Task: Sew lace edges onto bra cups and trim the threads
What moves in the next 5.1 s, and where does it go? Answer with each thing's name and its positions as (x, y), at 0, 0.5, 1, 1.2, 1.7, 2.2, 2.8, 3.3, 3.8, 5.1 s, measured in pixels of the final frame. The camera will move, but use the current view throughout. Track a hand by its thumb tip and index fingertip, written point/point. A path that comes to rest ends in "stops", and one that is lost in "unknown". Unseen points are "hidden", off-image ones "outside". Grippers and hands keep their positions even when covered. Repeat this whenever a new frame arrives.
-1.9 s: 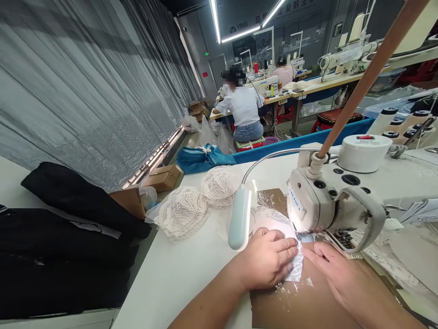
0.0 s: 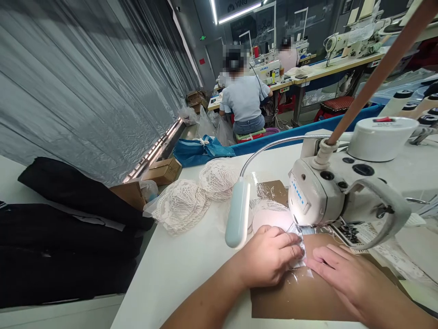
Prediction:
lace-trimmed bra cup: (277, 227) (278, 222) (272, 212) (272, 209) (277, 226) (299, 257) (298, 255) (294, 246) (277, 219) (291, 293)
left hand: (296, 262)/(304, 250) (295, 256)/(302, 238) (291, 245)/(300, 236) (289, 244)/(298, 231) (296, 256)/(288, 235) (306, 262)/(303, 245) (307, 262)/(304, 239) (300, 255)/(304, 242) (286, 238)/(291, 227) (285, 274)/(276, 235)
right hand: (334, 274)/(308, 271) (336, 272)/(306, 259) (335, 253)/(303, 236) (333, 255)/(301, 236) (328, 255)/(304, 241) (328, 266)/(307, 260) (329, 272)/(312, 273) (328, 269)/(306, 260) (323, 256)/(299, 239) unknown

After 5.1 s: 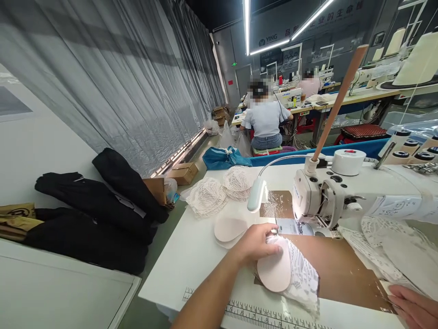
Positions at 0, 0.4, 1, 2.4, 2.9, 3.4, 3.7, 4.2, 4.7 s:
lace-trimmed bra cup: (286, 270) (282, 279) (276, 279) (287, 283) (285, 293) (291, 297) (292, 294) (292, 287) (308, 298)
lace-trimmed bra cup: (231, 228) (231, 228) (231, 228) (231, 228) (231, 228) (231, 228) (231, 228) (231, 228) (255, 254)
black thread snips: hidden hidden (304, 261) (317, 263) (315, 267) (309, 263) (309, 268) (307, 253) (326, 298)
left hand: (283, 254)/(279, 229) (290, 258)/(288, 255) (290, 262)/(288, 267) (262, 258)/(270, 246) (277, 264)/(273, 270) (295, 272)/(291, 272) (296, 270)/(295, 273) (293, 275)/(281, 279) (263, 235)/(262, 236)

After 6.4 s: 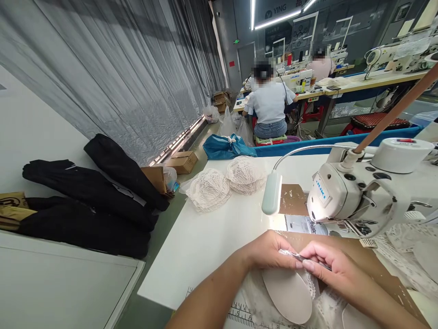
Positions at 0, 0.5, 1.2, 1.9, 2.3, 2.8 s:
lace-trimmed bra cup: (289, 291) (302, 290) (295, 288) (296, 290) (299, 293) (306, 257)
black thread snips: (311, 261) (318, 254) (315, 258) (312, 261) (321, 258) hidden
left hand: (307, 272)/(296, 269) (286, 279)/(286, 269) (297, 271)/(295, 255) (304, 267)/(291, 270) (304, 267)/(297, 267) (296, 230)/(297, 221)
right hand: (303, 257)/(301, 266) (302, 254)/(309, 269) (301, 256)/(304, 268) (304, 259)/(297, 261) (304, 256)/(313, 267) unknown

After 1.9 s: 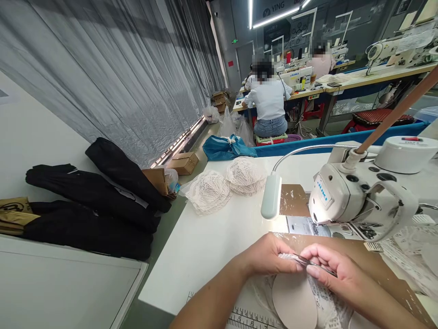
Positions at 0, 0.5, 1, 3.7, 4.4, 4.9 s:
lace-trimmed bra cup: (363, 321) (363, 321) (363, 321) (229, 183) (242, 171) (242, 171)
lace-trimmed bra cup: (298, 297) (300, 299) (305, 260) (210, 196) (203, 186) (203, 186)
black thread snips: (315, 265) (324, 262) hidden hidden (323, 278) (392, 315)
left hand: (307, 272)/(294, 275) (307, 271)/(300, 271) (298, 232)/(299, 223) (190, 196)/(194, 194) (234, 214)/(232, 199) outside
right hand: (306, 263)/(299, 265) (307, 260)/(316, 271) unknown

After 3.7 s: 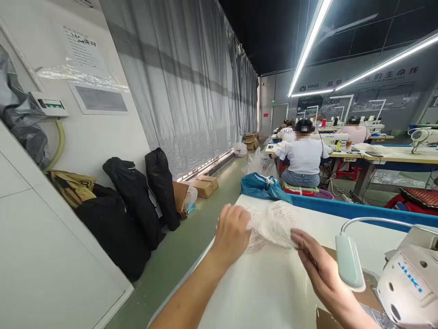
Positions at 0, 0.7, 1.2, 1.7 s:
lace-trimmed bra cup: (279, 224) (284, 215) stops
lace-trimmed bra cup: (255, 230) (241, 217) stops
left hand: (245, 224)/(249, 224) (286, 261)/(283, 243) unknown
right hand: (303, 255)/(291, 234) outside unknown

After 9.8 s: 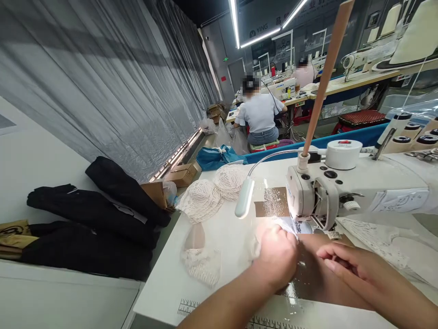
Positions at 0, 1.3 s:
bra cup with lace panel: (266, 236) (282, 233)
left hand: (289, 245)/(293, 255) (291, 235)/(300, 231)
right hand: (323, 258)/(320, 264) (326, 258)/(297, 238)

